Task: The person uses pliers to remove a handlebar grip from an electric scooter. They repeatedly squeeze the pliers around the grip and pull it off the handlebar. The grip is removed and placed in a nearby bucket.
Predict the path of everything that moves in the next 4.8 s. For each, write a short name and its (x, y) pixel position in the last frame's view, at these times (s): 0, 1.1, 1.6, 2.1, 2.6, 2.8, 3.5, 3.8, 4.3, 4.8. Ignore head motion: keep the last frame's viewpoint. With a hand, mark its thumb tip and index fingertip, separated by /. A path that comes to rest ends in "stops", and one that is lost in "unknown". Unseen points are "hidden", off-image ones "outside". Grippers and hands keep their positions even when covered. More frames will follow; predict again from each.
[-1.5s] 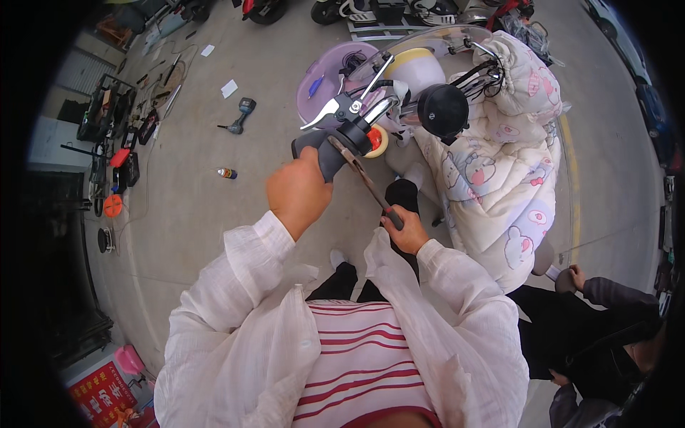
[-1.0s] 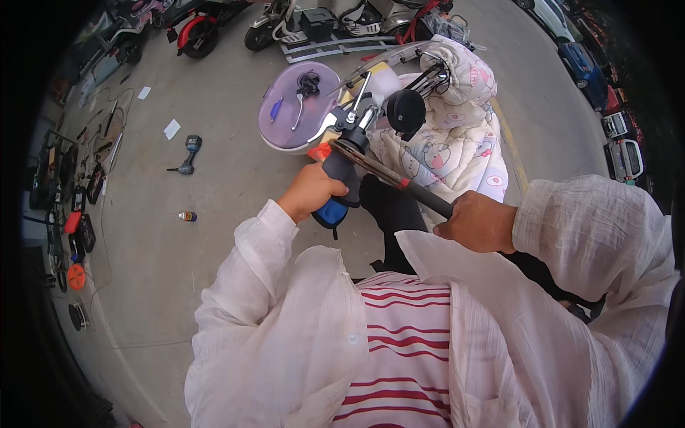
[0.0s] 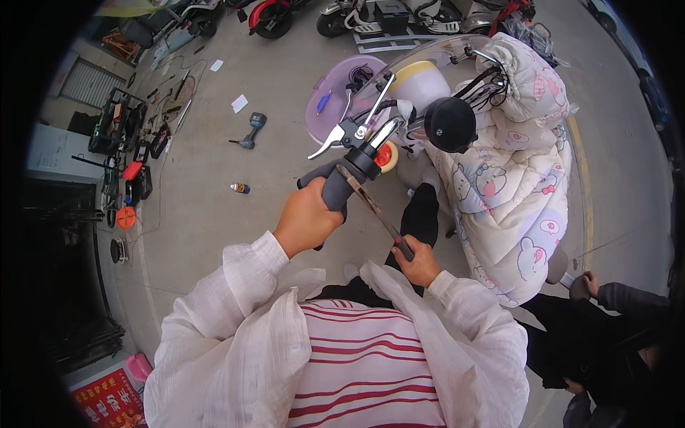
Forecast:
long pliers with grey and red handles: (377, 213) (346, 199) (395, 222) (402, 228) (362, 215) (407, 232) (392, 228) (342, 205) (407, 229) (398, 232)
dark grey handlebar grip: (335, 190) (323, 193) (342, 203) (351, 204) (330, 201) (355, 205) (346, 209) (328, 207) (357, 209) (349, 211)
left hand: (336, 211)/(330, 196) (327, 209)/(317, 190) (343, 225)/(352, 207) (351, 226)/(351, 213) (335, 223)/(329, 206) (354, 232)/(358, 212) (350, 233)/(349, 220) (335, 228)/(324, 209) (356, 236)/(366, 217) (353, 232)/(353, 220)
right hand: (394, 251)/(401, 251) (357, 215)/(361, 210) (447, 305)/(459, 295) (431, 275)/(440, 272) (380, 241)/(384, 237) (441, 294)/(452, 290) (417, 263)/(424, 262) (355, 218)/(358, 213) (458, 319)/(462, 301) (424, 274)/(432, 272)

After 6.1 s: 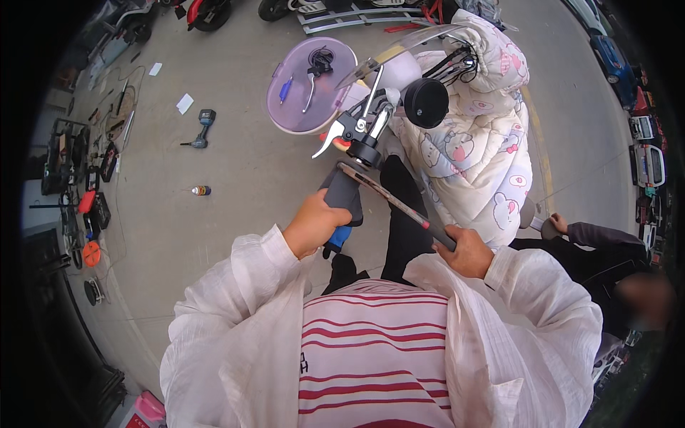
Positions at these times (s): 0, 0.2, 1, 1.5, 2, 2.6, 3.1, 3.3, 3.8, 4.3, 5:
long pliers with grey and red handles: (396, 203) (351, 191) (416, 210) (371, 200) (369, 201) (404, 204) (308, 182) (359, 197) (376, 182) (381, 182) (368, 181)
dark grey handlebar grip: (342, 190) (321, 187) (368, 205) (331, 194) (328, 191) (346, 194) (308, 187) (326, 187) (334, 174) (339, 171) (331, 177)
left hand: (348, 215)/(346, 203) (328, 212)/(319, 198) (367, 226)/(379, 203) (338, 214)/(330, 204) (334, 218)/(325, 199) (350, 216)/(352, 203) (314, 210)/(302, 193) (334, 217)/(323, 201) (341, 202)/(327, 186) stops
right hand: (437, 248)/(446, 245) (373, 213)/(377, 208) (471, 284)/(491, 281) (395, 223)/(400, 221) (393, 234)/(399, 232) (449, 250)/(460, 249) (319, 190)/(322, 185) (383, 231)/(386, 228) (395, 225)/(401, 223) (398, 225)/(402, 223) (390, 224)/(397, 220)

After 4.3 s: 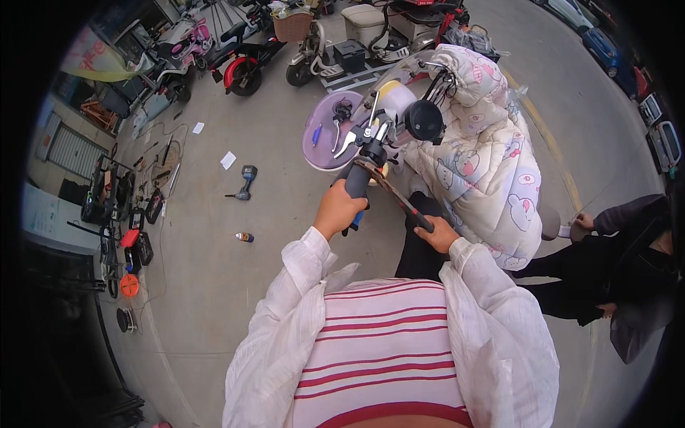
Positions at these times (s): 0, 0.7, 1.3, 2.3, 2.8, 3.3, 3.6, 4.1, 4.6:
long pliers with grey and red handles: (397, 195) (386, 196) (393, 193) (396, 192) (389, 196) (381, 201) (378, 202) (379, 200) (386, 197)
right hand: (417, 230)/(422, 230) (410, 231)/(417, 230) (413, 228)/(420, 228) (413, 230)/(419, 230) (410, 231)/(415, 228) (407, 232)/(412, 229) stops

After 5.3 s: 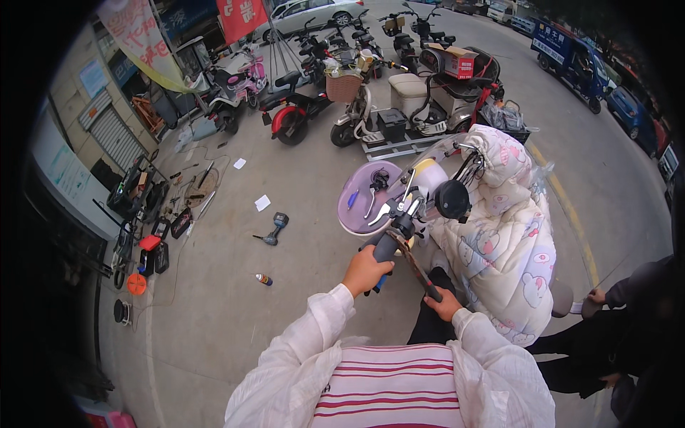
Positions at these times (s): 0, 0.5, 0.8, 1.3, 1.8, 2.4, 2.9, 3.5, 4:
long pliers with grey and red handles: (416, 266) (414, 265) (414, 266) (414, 265) (414, 265) (411, 268) (396, 275) (422, 279) (429, 253)
dark grey handlebar grip: (384, 248) (384, 248) (384, 248) (383, 248) (384, 247) (382, 250) (377, 249) (389, 256) (400, 258)
left hand: (392, 264)/(379, 256) (391, 264)/(377, 254) (390, 263)/(378, 254) (391, 263)/(378, 254) (391, 264)/(379, 254) (389, 266)/(375, 258) (389, 261)/(378, 253) (391, 268)/(393, 259) (400, 265)/(413, 260)
right hand: (426, 300)/(431, 299) (425, 300)/(429, 299) (425, 300)/(429, 299) (425, 300)/(429, 298) (424, 300)/(430, 298) (425, 300)/(429, 298) (417, 299)/(419, 295) (451, 308)/(460, 309) (463, 288)/(492, 287)

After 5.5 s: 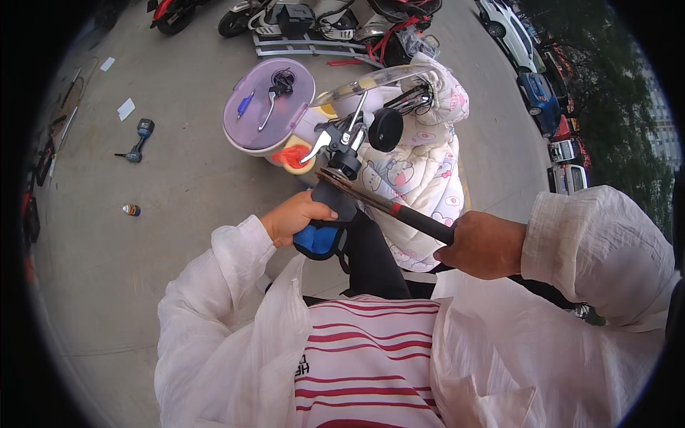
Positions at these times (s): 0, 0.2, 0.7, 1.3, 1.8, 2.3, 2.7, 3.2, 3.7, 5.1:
long pliers with grey and red handles: (390, 207) (389, 204) (307, 207) (359, 217) (393, 206) (305, 202) (303, 208) (380, 196) (313, 201) (334, 207)
dark grey handlebar grip: (332, 200) (336, 203) (296, 192) (317, 194) (338, 207) (293, 189) (292, 186) (320, 195) (290, 186) (300, 190)
left hand: (333, 214)/(345, 203) (336, 217)/(348, 208) (305, 211)/(292, 194) (320, 216)/(313, 196) (338, 218)/(348, 209) (300, 210)/(288, 191) (295, 210)/(287, 182) (323, 210)/(336, 194) (295, 208)/(283, 189) (307, 212)/(295, 200)
right hand: (440, 259)/(467, 257) (447, 255)/(471, 253) (319, 227)/(321, 222) (391, 262)/(396, 260) (447, 254)/(468, 252) (317, 227)/(319, 222) (315, 240)/(318, 236) (444, 263)/(446, 256) (328, 227)/(330, 223) (357, 241)/(360, 238)

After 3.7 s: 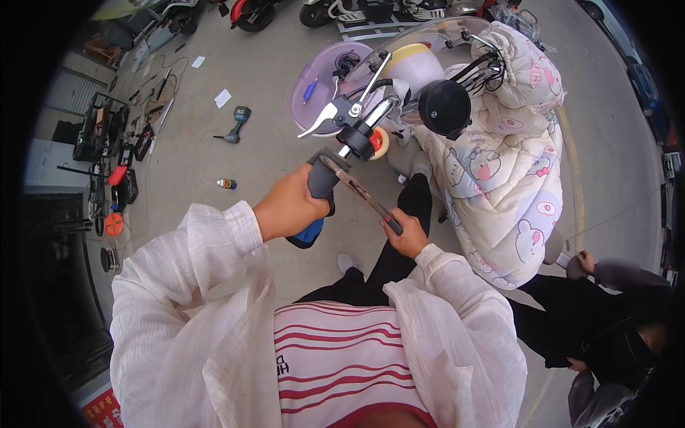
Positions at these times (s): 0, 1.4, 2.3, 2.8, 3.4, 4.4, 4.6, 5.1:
long pliers with grey and red handles: (365, 195) (383, 203) (381, 198) (375, 201) (406, 233) (319, 249) (319, 249) hidden
dark grey handlebar grip: (322, 179) (331, 184) (339, 176) (332, 178) (341, 171) (336, 171) (327, 175) (327, 192)
left hand: (322, 203)/(317, 181) (333, 209)/(329, 193) (338, 203)/(326, 180) (336, 205)/(327, 176) (338, 201)/(333, 173) (339, 196)/(331, 176) (333, 200)/(326, 180) (335, 223)/(330, 216)
right hand: (384, 224)/(388, 220) (410, 246)/(416, 242) (389, 235)/(393, 231) (389, 235)/(390, 220) (419, 267)/(422, 263) (338, 155)/(314, 157) (341, 155)/(304, 151) (338, 183)/(311, 178)

